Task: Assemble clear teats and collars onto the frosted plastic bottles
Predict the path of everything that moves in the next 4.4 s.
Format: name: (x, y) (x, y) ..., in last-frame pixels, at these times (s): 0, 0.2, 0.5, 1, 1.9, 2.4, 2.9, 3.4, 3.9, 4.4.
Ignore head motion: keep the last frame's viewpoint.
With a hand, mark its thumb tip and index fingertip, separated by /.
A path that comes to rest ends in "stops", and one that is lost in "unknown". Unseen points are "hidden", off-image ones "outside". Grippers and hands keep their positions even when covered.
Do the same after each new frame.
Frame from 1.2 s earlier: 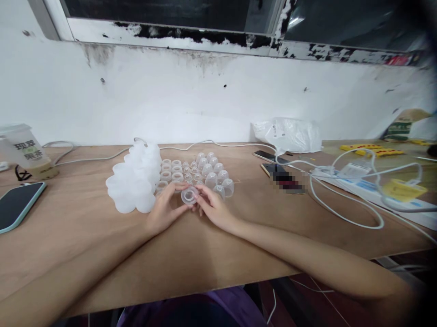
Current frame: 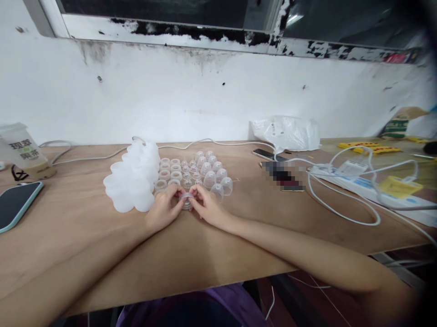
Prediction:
clear collar with teat: (187, 200) (187, 199) (188, 201) (187, 199) (188, 199) (187, 200) (187, 201) (187, 199) (181, 203) (192, 187)
frosted plastic bottle: (141, 196) (141, 196) (141, 196) (141, 196) (141, 196) (141, 196) (141, 196) (141, 196) (141, 196) (171, 193)
left hand: (185, 198)/(186, 196) (185, 200)/(188, 196) (183, 200)/(187, 197) (186, 203)/(183, 199) (184, 203)/(186, 199) (183, 200)/(184, 199) (183, 200)/(183, 200) (185, 204)/(189, 194) (145, 191)/(133, 173) (169, 190)/(162, 177)
right hand: (191, 199)/(191, 197) (191, 198)/(191, 197) (191, 201)/(191, 198) (192, 205)/(191, 200) (193, 201)/(193, 200) (193, 200)/(191, 200) (192, 201)/(192, 200) (188, 201)/(188, 184) (185, 208)/(183, 189) (196, 190)/(197, 173)

